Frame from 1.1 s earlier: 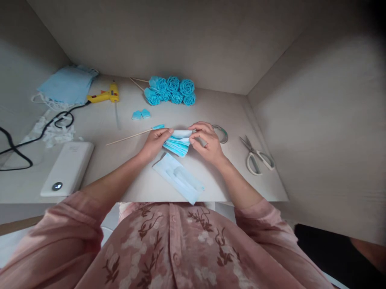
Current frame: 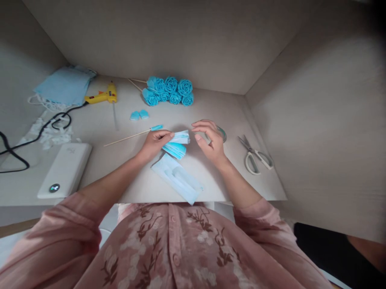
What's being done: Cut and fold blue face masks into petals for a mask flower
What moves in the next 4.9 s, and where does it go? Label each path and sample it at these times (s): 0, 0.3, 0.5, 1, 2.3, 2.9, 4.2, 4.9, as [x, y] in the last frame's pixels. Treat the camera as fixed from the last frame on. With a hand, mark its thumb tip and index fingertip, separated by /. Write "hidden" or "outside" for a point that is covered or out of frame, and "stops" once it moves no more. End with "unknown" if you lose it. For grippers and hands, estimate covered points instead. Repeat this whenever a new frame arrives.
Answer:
right hand: [195, 136]/[191, 134] [185, 142]/[185, 137] [185, 141]/[185, 142] [187, 140]/[189, 123] [186, 142]/[185, 144] [193, 134]/[191, 136] [191, 135]/[191, 137] [190, 136]/[189, 135]

